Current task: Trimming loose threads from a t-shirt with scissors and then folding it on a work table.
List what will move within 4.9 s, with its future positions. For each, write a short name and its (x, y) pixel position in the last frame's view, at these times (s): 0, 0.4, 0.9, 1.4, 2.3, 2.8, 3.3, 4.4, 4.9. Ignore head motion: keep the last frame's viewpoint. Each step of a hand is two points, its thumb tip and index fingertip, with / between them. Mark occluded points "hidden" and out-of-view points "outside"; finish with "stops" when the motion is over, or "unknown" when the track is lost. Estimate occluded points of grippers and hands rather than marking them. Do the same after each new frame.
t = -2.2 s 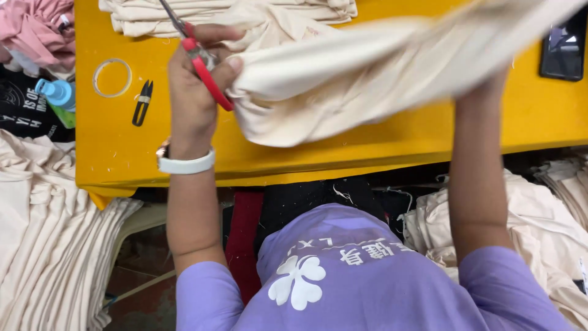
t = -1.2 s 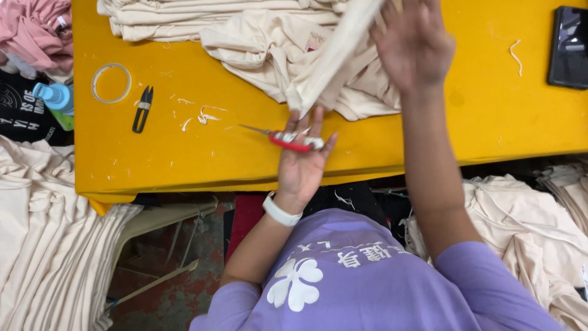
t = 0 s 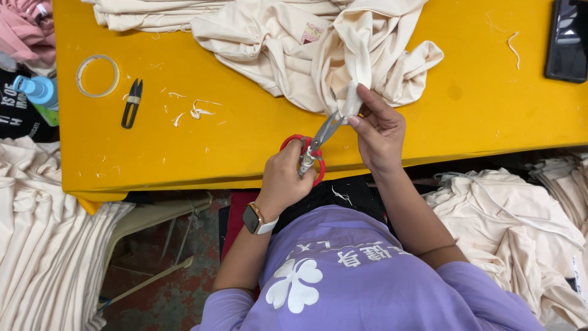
red-handled scissors: (313, 148) (323, 145) (328, 146) (331, 139) (330, 139) (334, 136) (335, 138) (336, 140) (339, 134)
left hand: (312, 167)/(308, 151) (317, 168)/(315, 152) (320, 170)/(320, 154) (325, 165)/(325, 148) (321, 166)/(321, 148) (326, 164)/(326, 144) (327, 165)/(327, 145) (327, 168)/(330, 151) (331, 165)/(331, 144)
right hand: (348, 120)/(362, 87) (349, 123)/(368, 88) (352, 121)/(372, 88) (350, 123)/(368, 89) (354, 118)/(370, 86) (354, 123)/(374, 85) (358, 118)/(379, 85) (360, 115)/(375, 88) (356, 119)/(377, 82)

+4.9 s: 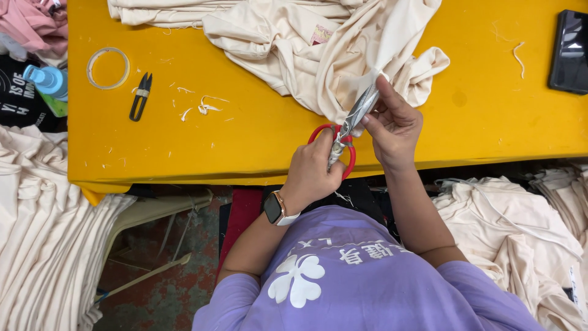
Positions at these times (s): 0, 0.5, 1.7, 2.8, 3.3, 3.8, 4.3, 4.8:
left hand: (335, 163)/(336, 142) (331, 159)/(330, 140) (332, 165)/(332, 149) (335, 163)/(337, 145) (337, 162)/(341, 144) (341, 162)/(343, 139) (344, 163)/(344, 144) (347, 163)/(347, 145)

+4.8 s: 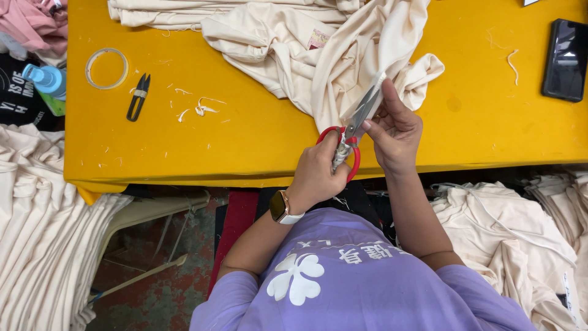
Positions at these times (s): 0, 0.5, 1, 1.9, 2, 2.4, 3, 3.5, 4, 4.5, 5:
red-handled scissors: (349, 134) (349, 132) (348, 133) (330, 120) (321, 112) (321, 124) (334, 146) (340, 145) (344, 142) stops
left hand: (342, 166)/(343, 147) (341, 162)/(347, 144) (342, 165)/(343, 144) (342, 144)/(343, 124) (346, 135)/(337, 114) (345, 145)/(333, 130) (325, 171)/(324, 156) (330, 171)/(333, 151) (335, 168)/(338, 152) stops
right hand: (362, 123)/(389, 84) (366, 121)/(386, 87) (363, 120)/(384, 85) (355, 130)/(373, 97) (353, 135)/(367, 104) (354, 127)/(363, 94) (359, 126)/(386, 88) (361, 127)/(386, 90) (361, 130)/(385, 96) (367, 125)/(389, 94) (372, 121)/(390, 96)

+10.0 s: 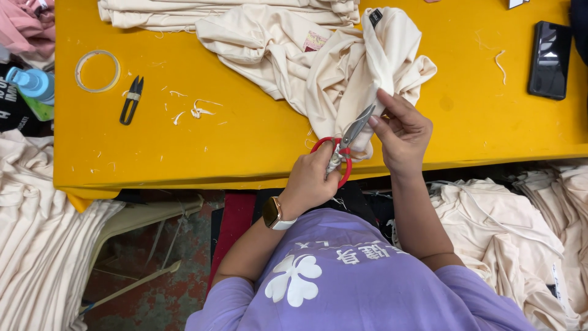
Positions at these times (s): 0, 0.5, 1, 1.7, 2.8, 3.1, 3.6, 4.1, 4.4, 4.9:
red-handled scissors: (344, 145) (348, 143) (351, 140) (345, 139) (341, 143) (346, 140) (347, 138) (300, 117) (192, 120) (186, 128)
cream FUBU t-shirt: (330, 65) (330, 66) (331, 67) (330, 67) (329, 68) (330, 68) (332, 67) (332, 67) (343, 74) (340, 74)
left hand: (335, 172)/(337, 157) (339, 171)/(341, 157) (341, 172)/(341, 154) (338, 168)/(339, 155) (331, 170)/(335, 155) (335, 168)/(337, 151) (337, 166)/(338, 148) (304, 146)/(298, 126) (194, 135)/(186, 123) (341, 139)/(327, 129)
right hand: (372, 119)/(387, 94) (372, 123)/(388, 95) (370, 124)/(390, 92) (365, 124)/(382, 92) (369, 119)/(384, 93) (366, 124)/(386, 91) (367, 122)/(386, 91) (366, 122)/(390, 83) (452, 111)/(446, 104) (432, 96)/(439, 83)

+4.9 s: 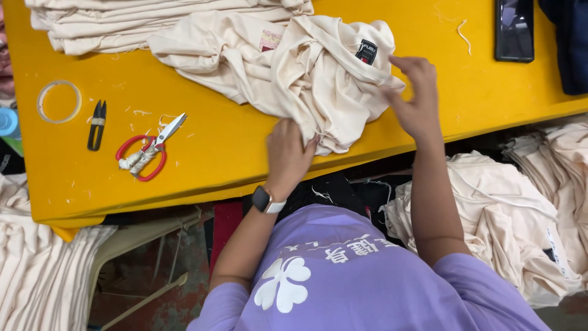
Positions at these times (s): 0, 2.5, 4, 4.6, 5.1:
cream FUBU t-shirt: (299, 74) outside (299, 75) (294, 73) (295, 89)
left hand: (310, 138)/(296, 130) outside (227, 11)/outside outside (172, 74)/(166, 89)
right hand: (392, 83)/(398, 68) outside outside outside (397, 40)/(404, 47)

